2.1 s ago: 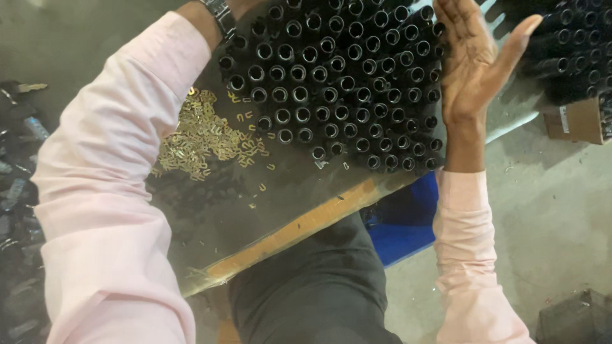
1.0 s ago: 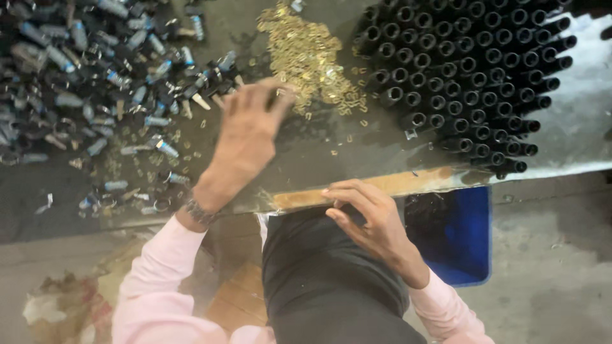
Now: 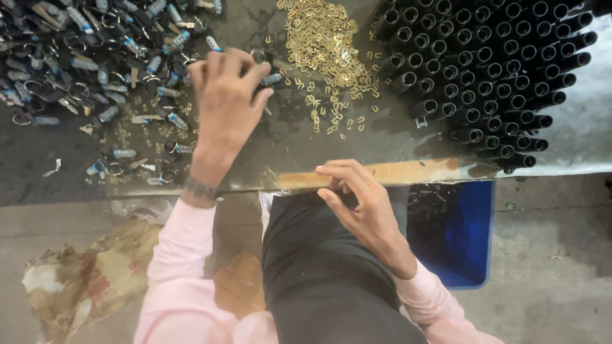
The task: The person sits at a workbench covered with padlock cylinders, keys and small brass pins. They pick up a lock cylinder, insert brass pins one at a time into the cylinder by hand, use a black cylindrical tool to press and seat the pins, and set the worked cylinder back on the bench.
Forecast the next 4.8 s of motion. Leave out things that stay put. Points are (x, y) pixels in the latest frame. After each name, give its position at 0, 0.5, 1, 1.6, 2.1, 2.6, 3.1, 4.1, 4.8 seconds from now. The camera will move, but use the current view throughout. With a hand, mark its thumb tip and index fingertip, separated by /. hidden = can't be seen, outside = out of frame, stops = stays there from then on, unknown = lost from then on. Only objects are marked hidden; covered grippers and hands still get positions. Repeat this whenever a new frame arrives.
silver lock cylinder with keys: (271, 79) (342, 182) (363, 196) (349, 192) (348, 198) (347, 199) (354, 214) (347, 197) (368, 207)
black tubular lock housing: hidden hidden hidden hidden hidden hidden hidden (476, 214) (386, 219)
small U-shaped brass clip: hidden hidden (323, 156) (318, 191) (339, 197) hidden hidden hidden hidden
left hand: (271, 92)/(267, 71) (334, 193)/(331, 163) (335, 194)/(322, 153) (315, 199)/(314, 191) (333, 197)/(331, 191) (339, 197)/(336, 190) (348, 222)/(349, 206) (332, 205)/(345, 202) (353, 214)/(351, 204)
right hand: (320, 193)/(320, 170) (328, 192)/(317, 182) (367, 203)/(349, 200) (347, 206)/(351, 191) (345, 216)/(355, 202) (345, 216)/(355, 206) (356, 236)/(363, 219) (478, 221)/(490, 208) (401, 208)/(391, 210)

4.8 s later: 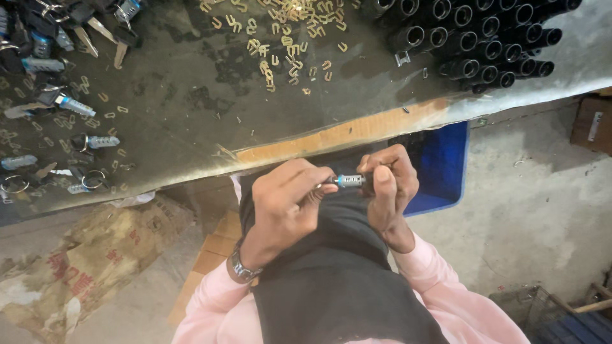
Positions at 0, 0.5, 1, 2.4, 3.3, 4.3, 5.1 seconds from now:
silver lock cylinder with keys: (348, 180) (362, 199) hidden hidden hidden hidden hidden
silver lock cylinder with keys: (128, 10) hidden hidden (347, 157) (335, 156) (334, 159) (332, 184)
black tubular lock housing: (369, 181) (381, 195) hidden hidden hidden hidden hidden
small U-shaped brass clip: hidden hidden hidden (301, 156) (322, 163) hidden hidden
left hand: (331, 185)/(328, 174) (342, 201)/(343, 175) (158, 23)/(140, 5) (300, 164)/(300, 156) (314, 164)/(316, 155) (328, 167)/(323, 155) (349, 187)/(342, 170)
right hand: (385, 167)/(374, 167) (394, 172)/(396, 180) (377, 175)/(378, 162) (347, 166)/(347, 151) (345, 165)/(334, 155) (340, 169)/(344, 161) (495, 90)/(508, 102)

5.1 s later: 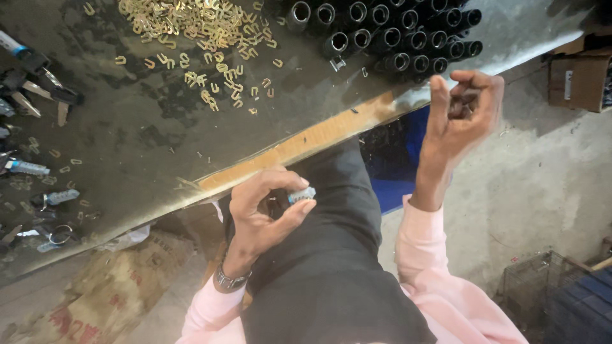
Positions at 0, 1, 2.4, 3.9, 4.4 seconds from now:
silver lock cylinder with keys: (10, 43) hidden hidden (306, 166) (303, 165)
small U-shaped brass clip: hidden hidden hidden (268, 170) (285, 170)
left hand: (310, 198)/(298, 183) (297, 192)/(304, 189) (79, 104)/(53, 104) (267, 177)/(262, 172) (276, 173)/(272, 166)
right hand: (436, 76)/(452, 85) (379, 169)/(365, 159) (382, 154)/(380, 152) (310, 177)/(309, 165) (316, 166)/(300, 164)

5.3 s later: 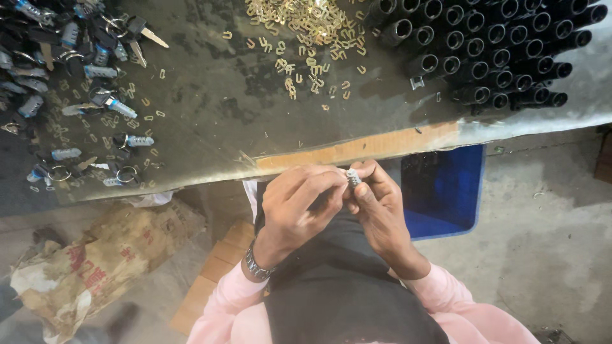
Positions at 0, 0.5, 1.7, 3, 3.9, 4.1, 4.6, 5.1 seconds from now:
silver lock cylinder with keys: (353, 177) (356, 182) (332, 170) (348, 189) hidden hidden hidden hidden
silver lock cylinder with keys: hidden hidden hidden hidden hidden hidden (267, 121) (384, 193)
black tubular lock housing: hidden hidden (561, 170) (367, 193) hidden hidden hidden hidden
left hand: (341, 183)/(339, 178) (345, 188)/(341, 173) (325, 178)/(336, 161) (334, 191)/(330, 187) (156, 79)/(145, 61) (149, 63)/(156, 42) (268, 146)/(274, 139) (321, 138)/(304, 98)
right hand: (360, 185)/(357, 178) (360, 190)/(357, 185) (559, 176)/(572, 161) (385, 177)/(382, 176) (451, 180)/(465, 169) (415, 184)/(417, 175) (336, 179)/(304, 183) (371, 195)/(363, 190)

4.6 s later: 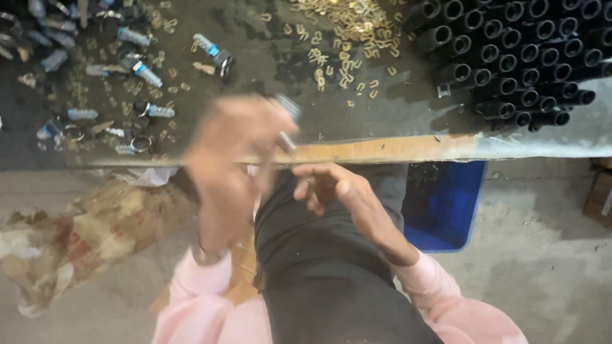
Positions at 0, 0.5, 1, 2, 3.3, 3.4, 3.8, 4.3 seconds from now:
silver lock cylinder with keys: (287, 107) (391, 200) (375, 187) (363, 177) (362, 174) (364, 176) (365, 174) (357, 208)
small U-shaped brass clip: hidden (326, 80) (339, 125) (345, 171) hidden hidden hidden hidden
left hand: (282, 133)/(292, 126) (334, 135)/(324, 91) (345, 171)/(335, 127) (339, 177)/(339, 168) (358, 177)/(353, 171) (358, 179)/(353, 171) (355, 179)/(356, 169) (362, 216)/(360, 198)
right hand: (344, 178)/(310, 179) (376, 200)/(369, 194) (368, 192)/(365, 172) (360, 193)/(369, 176) (378, 177)/(364, 175) (379, 178)/(365, 175) (381, 177)/(364, 174) (461, 179)/(466, 174)

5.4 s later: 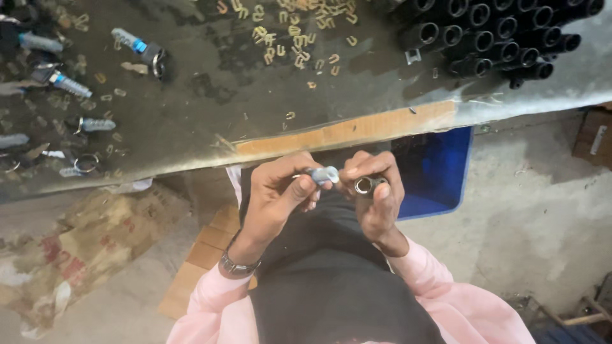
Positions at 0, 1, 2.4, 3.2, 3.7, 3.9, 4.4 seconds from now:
silver lock cylinder with keys: (324, 175) (343, 187) hidden hidden hidden hidden hidden
silver lock cylinder with keys: (135, 43) (135, 43) (286, 107) (373, 202) (343, 177) stops
small U-shaped brass clip: hidden hidden hidden (299, 161) (315, 165) (319, 166) (330, 170)
left hand: (310, 180)/(322, 181) (327, 190)/(331, 198) (271, 146)/(268, 143) (296, 171)/(296, 160) (307, 169)/(307, 160) (311, 172)/(313, 163) (324, 171)/(320, 165)
right hand: (385, 191)/(360, 173) (391, 175)/(377, 174) (374, 177)/(324, 163) (363, 213)/(368, 157) (355, 181)/(330, 168) (353, 181)/(344, 162) (336, 181)/(355, 171)

